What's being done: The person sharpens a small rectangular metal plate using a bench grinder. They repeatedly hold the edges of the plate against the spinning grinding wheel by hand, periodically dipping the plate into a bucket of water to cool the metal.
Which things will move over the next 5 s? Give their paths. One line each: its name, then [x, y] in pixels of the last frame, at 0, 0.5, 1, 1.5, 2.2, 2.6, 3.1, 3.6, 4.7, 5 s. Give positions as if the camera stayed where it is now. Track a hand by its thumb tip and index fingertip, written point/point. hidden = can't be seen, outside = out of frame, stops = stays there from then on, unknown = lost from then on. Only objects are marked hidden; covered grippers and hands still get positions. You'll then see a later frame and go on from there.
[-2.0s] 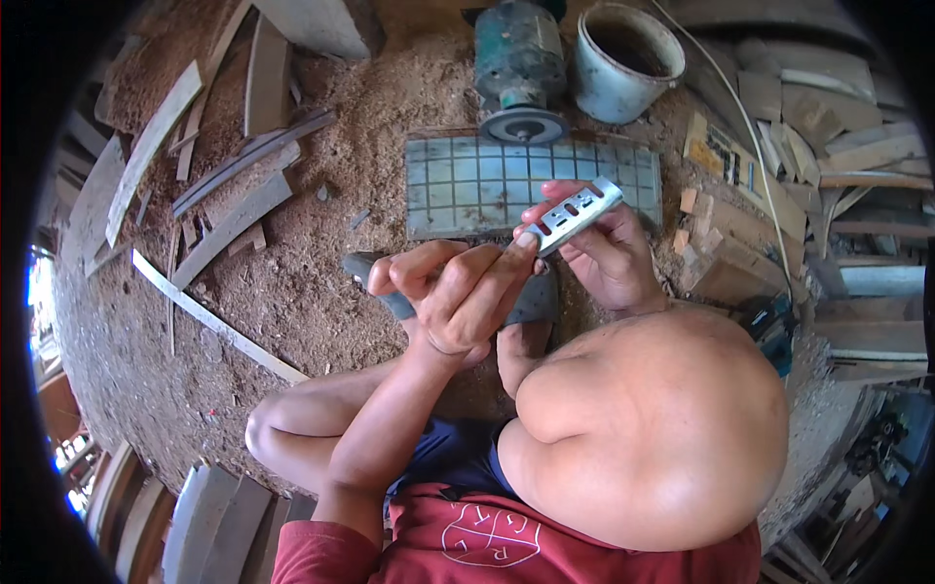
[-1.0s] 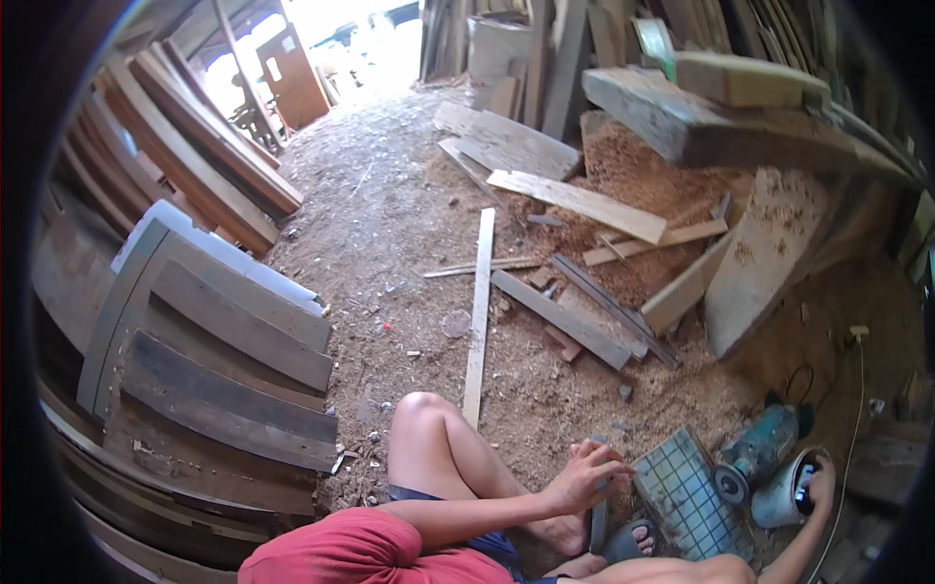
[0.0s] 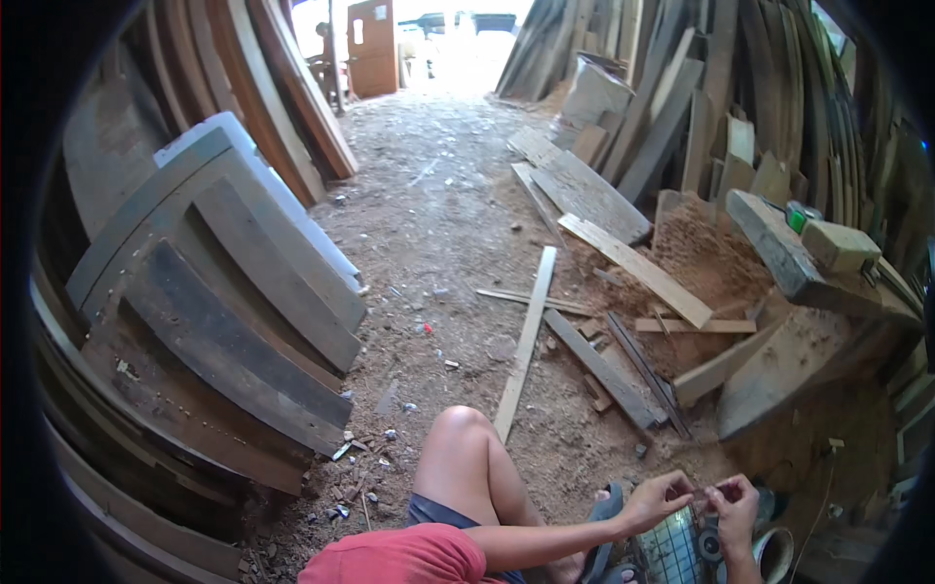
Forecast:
small slotted rectangular metal plate: [700, 496] [708, 484] [699, 482] [702, 487] [696, 489] [697, 487] [700, 483] [681, 495] [696, 488] [683, 532]
left hand: [691, 496]/[687, 491] [683, 498]/[682, 492] [674, 496]/[673, 494] [676, 500]/[674, 494] [691, 493]/[682, 485] [689, 487]/[681, 481] [682, 479]/[684, 477] [678, 484]/[704, 473] [691, 470]/[703, 460] [677, 519]/[675, 518]
right hand: [710, 486]/[717, 487] [709, 493]/[722, 461] [730, 469]/[715, 457] [728, 475]/[717, 462] [714, 479]/[719, 493] [718, 473]/[723, 494] [708, 485]/[716, 491] [657, 535]/[684, 512] [696, 512]/[707, 502] [691, 539]/[684, 539]

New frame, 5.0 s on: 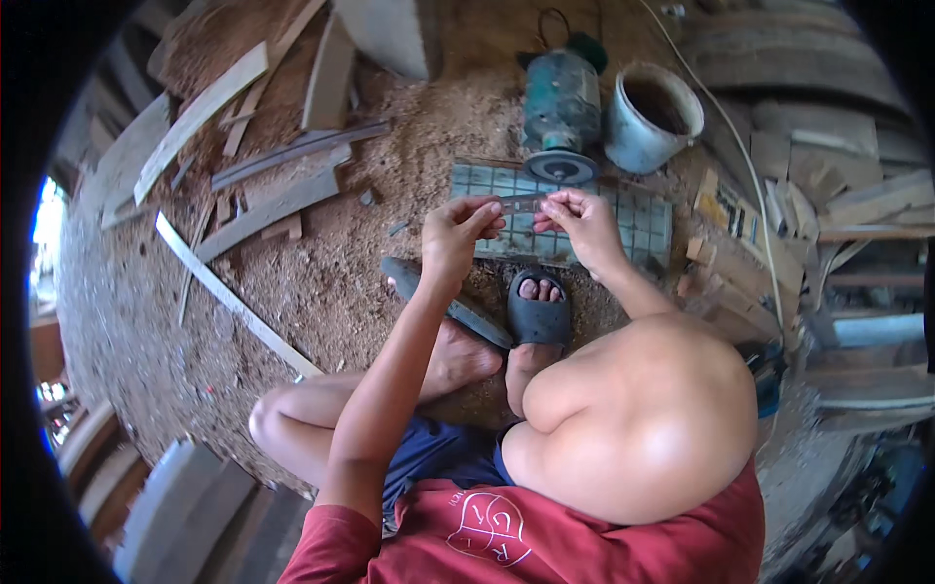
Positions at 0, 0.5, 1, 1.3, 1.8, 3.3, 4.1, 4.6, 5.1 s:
small slotted rectangular metal plate: [523, 204] [523, 192] [517, 188] [516, 187] [521, 188] [538, 190] [547, 191] [554, 192] [562, 192]
left hand: [495, 204]/[496, 201] [501, 197]/[491, 186] [493, 189]/[485, 182] [492, 188]/[483, 181] [497, 188]/[489, 182] [515, 188]/[508, 183] [524, 190]/[516, 186] [529, 190]/[523, 188] [537, 192]/[531, 190]
right hand: [540, 203]/[536, 206] [544, 199]/[549, 196] [542, 192]/[545, 190] [542, 190]/[545, 189] [545, 191]/[549, 192] [563, 191]/[564, 194] [570, 192]/[571, 195] [577, 193]/[577, 196] [584, 195]/[585, 197]

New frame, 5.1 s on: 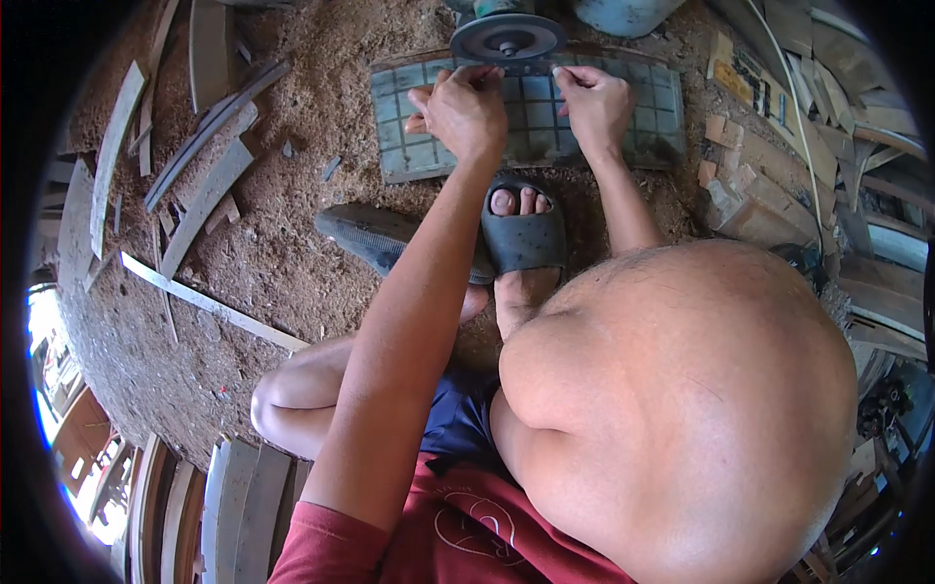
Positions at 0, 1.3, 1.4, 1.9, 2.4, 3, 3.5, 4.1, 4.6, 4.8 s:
small slotted rectangular metal plate: [529, 70] [489, 80] [475, 79] [471, 75] [477, 73] [483, 73] [488, 72] [494, 72] [500, 70] [504, 71]
left hand: [496, 76]/[488, 74] [461, 92]/[447, 90] [446, 91]/[434, 91] [444, 90]/[433, 90] [449, 86]/[436, 85] [451, 78]/[437, 78] [459, 77]/[445, 75] [463, 77]/[452, 75] [470, 76]/[460, 72] [473, 75]/[462, 71]
right hand: [559, 69]/[562, 71] [520, 76]/[525, 73] [506, 75]/[512, 73] [504, 68]/[510, 68] [511, 69]/[513, 71] [514, 68]/[516, 71] [520, 68]/[522, 73] [524, 68]/[526, 72] [531, 68]/[534, 71] [536, 67]/[539, 70]

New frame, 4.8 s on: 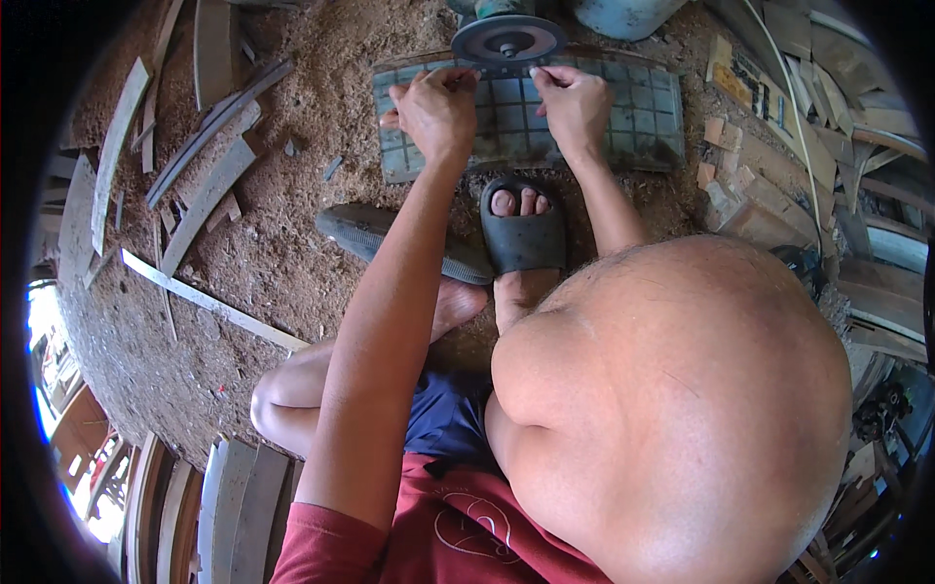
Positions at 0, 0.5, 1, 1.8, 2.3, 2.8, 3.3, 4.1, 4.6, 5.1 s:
small slotted rectangular metal plate: [505, 73] [517, 71] [524, 71] [537, 72] [545, 72] [607, 94] [558, 75] [347, 45] [205, 238] [206, 251]
left hand: [474, 77]/[464, 73] [489, 74]/[474, 70] [496, 75]/[482, 71] [510, 74]/[493, 70] [520, 72]/[502, 70] [583, 99]/[576, 87] [526, 166]/[523, 141] [369, 166]/[384, 111] [264, 286]/[296, 255] [216, 277]/[252, 239]
right hand: [537, 69]/[539, 73] [547, 70]/[549, 74] [555, 69]/[557, 75] [567, 69]/[568, 75] [573, 70]/[573, 75] [647, 96]/[649, 96] outside outside [194, 291]/[164, 217] [138, 234]/[180, 201]

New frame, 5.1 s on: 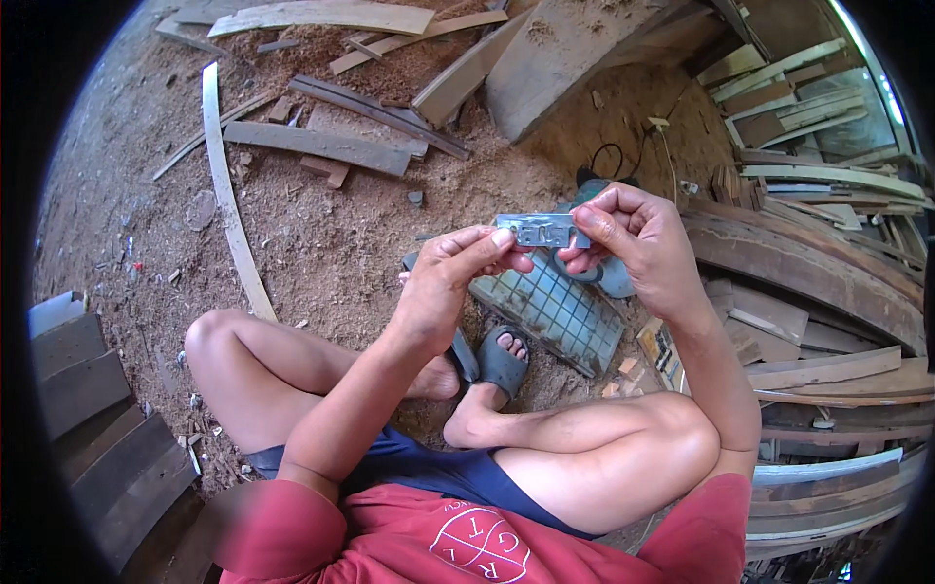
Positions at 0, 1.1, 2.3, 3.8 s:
small slotted rectangular metal plate: [535, 231] [534, 245] [552, 283] [586, 287]
left hand: [505, 236]/[523, 247] [512, 245]/[519, 256] [528, 256]/[532, 275] [500, 313]/[508, 294]
right hand: [583, 212]/[576, 221] [563, 250]/[569, 251] [574, 259]/[563, 263] [591, 287]/[592, 285]

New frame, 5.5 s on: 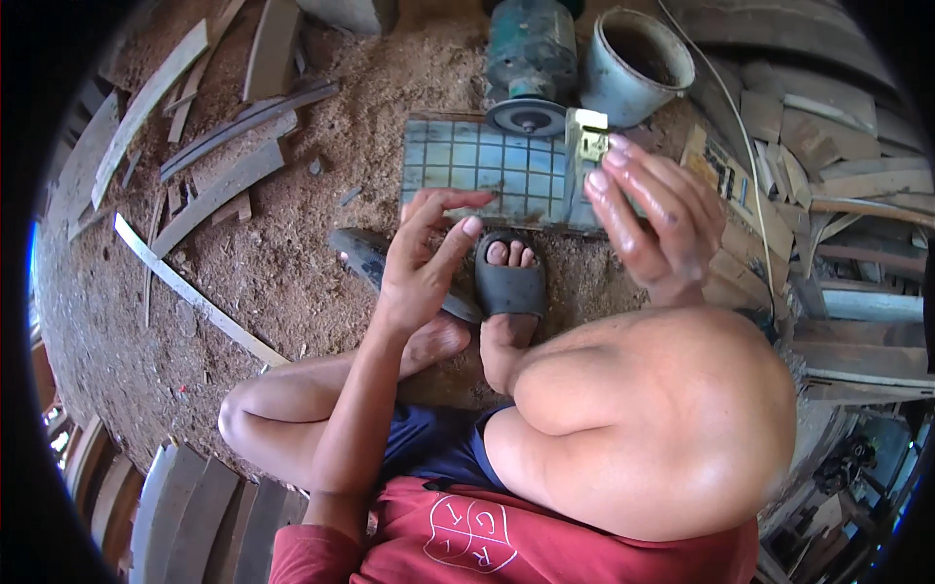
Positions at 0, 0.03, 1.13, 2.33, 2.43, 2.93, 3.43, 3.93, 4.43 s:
small slotted rectangular metal plate: [584, 168] [571, 172] [471, 168] [425, 192] [422, 192] [430, 208] [434, 216] stops
left hand: [471, 226]/[479, 201] [476, 223]/[485, 198] [439, 179]/[455, 175] [403, 208]/[408, 211] [398, 207]/[403, 214] [414, 216]/[412, 230] [422, 224]/[416, 237] [418, 224]/[417, 236] [411, 225]/[413, 235]
right hand: [567, 188]/[565, 166] [551, 203]/[548, 179] [507, 199]/[519, 176] [459, 160]/[438, 191] [456, 166]/[445, 202] [442, 172]/[457, 214] [429, 184]/[458, 221] [426, 196]/[452, 223] [438, 180]/[452, 220]

